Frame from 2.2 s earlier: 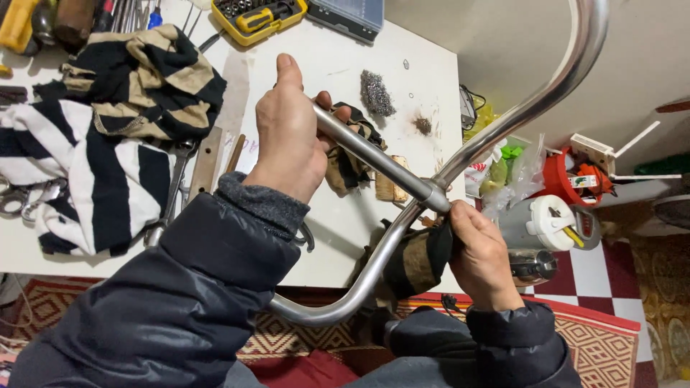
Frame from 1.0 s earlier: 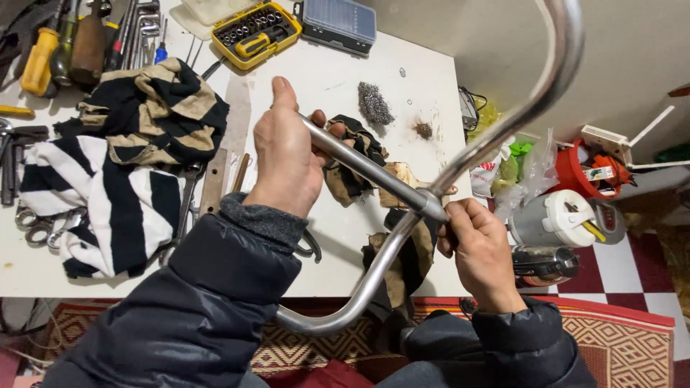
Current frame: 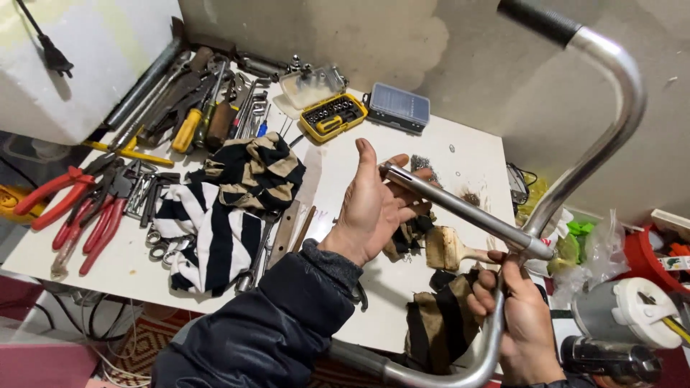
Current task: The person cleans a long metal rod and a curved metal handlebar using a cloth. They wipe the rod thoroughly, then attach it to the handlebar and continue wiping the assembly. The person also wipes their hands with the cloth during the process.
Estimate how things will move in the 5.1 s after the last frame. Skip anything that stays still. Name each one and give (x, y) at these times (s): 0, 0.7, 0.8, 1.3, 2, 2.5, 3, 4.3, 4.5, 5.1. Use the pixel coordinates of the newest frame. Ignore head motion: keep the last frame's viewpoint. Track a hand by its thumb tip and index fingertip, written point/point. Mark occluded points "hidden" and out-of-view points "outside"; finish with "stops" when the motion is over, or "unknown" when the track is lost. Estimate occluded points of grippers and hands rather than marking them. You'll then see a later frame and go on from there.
curved metal handlebar with stem: (526, 241) (553, 246) (554, 246) (549, 241) (533, 229) (533, 222) (486, 207) (440, 206) stops
left hand: (352, 145)/(405, 156) (403, 166)/(431, 173) (404, 168)/(432, 177) (390, 165)/(398, 182) (501, 381)/(467, 315) outside/(455, 376) (473, 350)/(444, 350) (441, 320)/(431, 321) (440, 323)/(429, 322) (447, 350)/(419, 313)
right hand: (512, 259)/(491, 253) (543, 263)/(525, 257) (543, 264)/(526, 257) (548, 261)/(535, 253) (546, 249)/(530, 256) (535, 239)/(521, 246) (488, 247)/(474, 251) (440, 261)/(453, 250) stops

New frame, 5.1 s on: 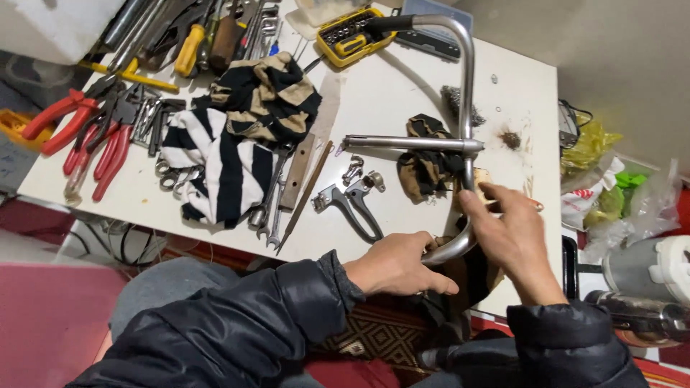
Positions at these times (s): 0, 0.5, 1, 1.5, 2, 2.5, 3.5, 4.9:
black and tan striped rag: (477, 275) (477, 275) (477, 275) (477, 275) (477, 275) (477, 275) (489, 275) (535, 238)
small metal bolt: hidden hidden hidden hidden hidden (409, 157) (515, 232) (531, 236)
left hand: (454, 293)/(430, 256) (420, 285)/(403, 266) (395, 275)/(399, 261) (396, 272)/(390, 266) (385, 275)/(379, 269) (395, 162)/(388, 133) (503, 226)/(499, 232) (521, 234)/(520, 235)
right hand: (459, 197)/(477, 191) (390, 190)/(377, 174) (347, 173)/(359, 162) (339, 170)/(348, 164) (340, 171)/(351, 171) (417, 173)/(419, 143) (524, 271)/(524, 271) (567, 242)/(578, 219)

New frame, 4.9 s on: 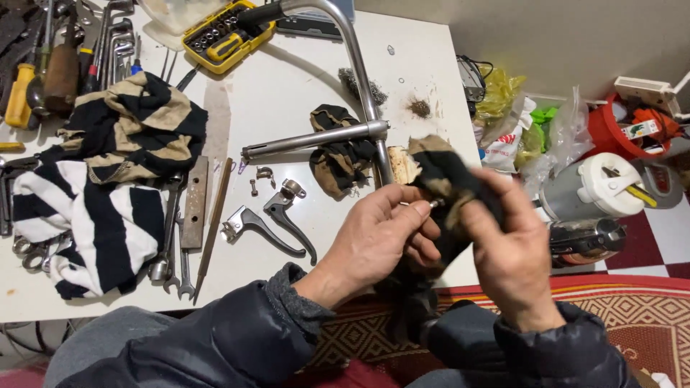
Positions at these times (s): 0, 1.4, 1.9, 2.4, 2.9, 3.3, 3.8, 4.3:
black and tan striped rag: (447, 199) (454, 200) (448, 215) (461, 213) (443, 216) (409, 221) (451, 223) (441, 208)
small metal bolt: (433, 204) (412, 189) (416, 188) (414, 184) (411, 181) (397, 166) (409, 179) hidden
left hand: (421, 205)/(426, 204) (407, 197)/(410, 197) (409, 199)/(416, 203) (434, 242)/(433, 241) (401, 191)/(406, 193) (392, 174)/(399, 178) (400, 192)/(408, 189) (434, 227)/(437, 230)
right hand: (464, 201)/(469, 175) (514, 183)/(489, 160) (505, 184)/(477, 171) (509, 185)/(488, 176) (498, 188)/(477, 173) (401, 264)/(416, 234) (492, 213)/(474, 206) (464, 229)/(458, 208)

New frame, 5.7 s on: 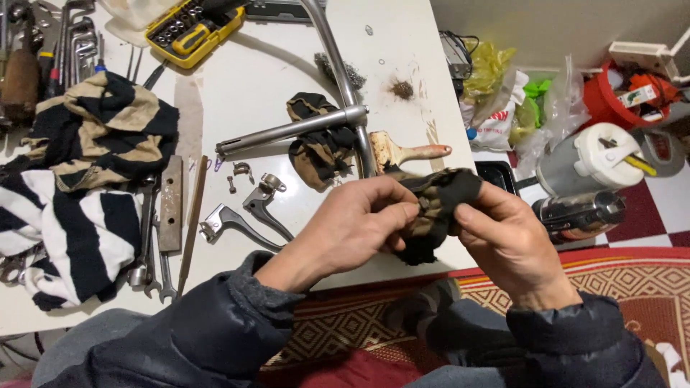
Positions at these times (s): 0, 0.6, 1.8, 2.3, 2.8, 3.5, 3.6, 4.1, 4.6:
black and tan striped rag: (433, 210) (433, 218) (427, 221) (393, 236) (405, 226) (446, 204) (456, 202) (436, 215) (439, 220)
small metal bolt: hidden hidden (422, 200) (402, 178) (405, 182) hidden hidden hidden hidden
left hand: (409, 214)/(414, 216) (420, 222)/(426, 230) (409, 207)/(419, 213) (390, 186)/(398, 189) (391, 192)/(401, 189) (401, 203)/(407, 178) (412, 217)/(419, 187) (422, 222)/(433, 231) (427, 218)/(428, 221)
right hand: (461, 212)/(442, 194) (460, 210)/(455, 206) (454, 209)/(444, 195) (425, 229)/(424, 214) (438, 199)/(437, 188) (533, 191)/(518, 166) (556, 194)/(539, 166) (448, 221)/(442, 193) (448, 221)/(438, 198)

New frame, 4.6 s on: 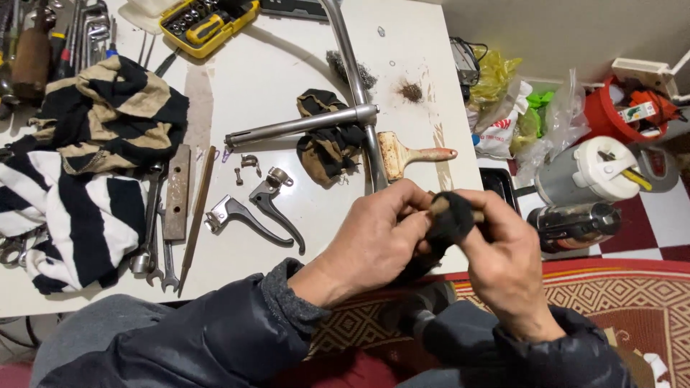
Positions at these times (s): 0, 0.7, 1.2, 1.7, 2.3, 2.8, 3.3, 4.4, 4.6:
black and tan striped rag: (444, 221) (463, 206) (433, 224) (406, 204) (451, 222) (430, 222) (443, 226) (412, 207) (435, 217)
small metal bolt: hidden (439, 208) (430, 185) (409, 144) (410, 159) (436, 217) (398, 163) hidden hidden
left hand: (434, 218)/(434, 222) (426, 216)/(439, 191) (413, 187)/(433, 183) (389, 152)/(413, 138) (394, 172)/(407, 164) (424, 215)/(427, 216) (388, 164)/(399, 165) (379, 167)/(369, 129) (396, 180)/(398, 168)
right hand: (453, 222)/(444, 200) (499, 218)/(484, 173) (419, 250)/(410, 229) (411, 258)/(416, 251) (512, 198)/(505, 186) (451, 245)/(442, 191) (480, 235)/(468, 222) (452, 227)/(443, 227) (482, 225)/(476, 218)

